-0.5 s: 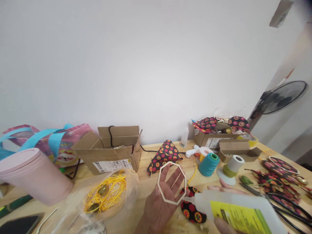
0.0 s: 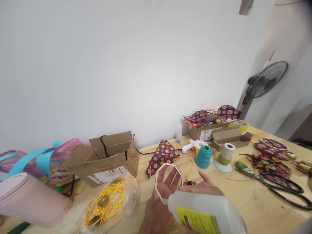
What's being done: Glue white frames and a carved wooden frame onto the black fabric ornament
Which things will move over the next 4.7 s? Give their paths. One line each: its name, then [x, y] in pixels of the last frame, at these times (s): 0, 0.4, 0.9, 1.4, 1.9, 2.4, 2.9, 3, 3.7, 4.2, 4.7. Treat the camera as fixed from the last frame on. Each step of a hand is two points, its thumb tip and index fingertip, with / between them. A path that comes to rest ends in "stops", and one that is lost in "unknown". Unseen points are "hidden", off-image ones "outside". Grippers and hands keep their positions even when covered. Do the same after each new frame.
glue bottle with yellow label: hidden [212, 212] [212, 213] [211, 209] [210, 208] [216, 209] [226, 200] [228, 198] [220, 192] [219, 185] [220, 193]

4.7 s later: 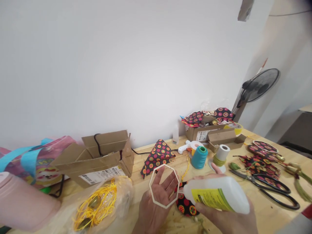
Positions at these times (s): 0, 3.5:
glue bottle with yellow label: [215, 194] [212, 207]
right hand: [197, 195]/[206, 173] [183, 212]/[187, 196]

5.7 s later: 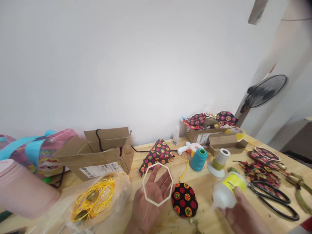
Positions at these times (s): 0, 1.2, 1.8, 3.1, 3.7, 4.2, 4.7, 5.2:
glue bottle with yellow label: [228, 190] [231, 182] stops
white octagonal frame: [157, 184] hidden hidden [185, 200] stops

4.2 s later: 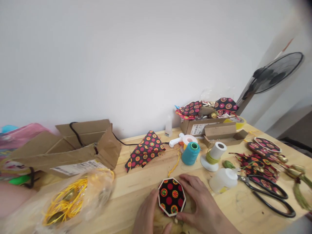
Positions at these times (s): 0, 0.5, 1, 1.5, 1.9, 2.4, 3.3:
left hand: [160, 216]/[156, 190] [162, 215]/[157, 189] [162, 215]/[158, 190] [163, 214]/[159, 190] [163, 214]/[159, 191] [155, 210]/[154, 189] [150, 213]/[150, 191]

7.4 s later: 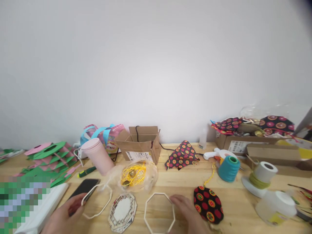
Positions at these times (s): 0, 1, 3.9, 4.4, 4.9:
glue bottle with yellow label: [276, 207] [276, 207] [276, 207] [276, 207] [268, 203]
white octagonal frame: [159, 214] [138, 215] [156, 203] stops
white scalloped frame: [97, 200] [114, 192] hidden hidden [200, 210]
left hand: [92, 204]/[87, 196] [109, 210]/[107, 202] unknown
right hand: outside/[166, 199] [147, 217]/[141, 216] unknown

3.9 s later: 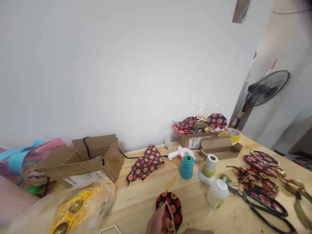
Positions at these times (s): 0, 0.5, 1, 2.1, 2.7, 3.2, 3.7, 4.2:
glue bottle with yellow label: [217, 193] [217, 193] [215, 192] [166, 188] [172, 165] [184, 164] [171, 173] [190, 164]
white scalloped frame: hidden hidden outside [146, 199] [157, 192] [145, 185] [152, 190] [143, 184]

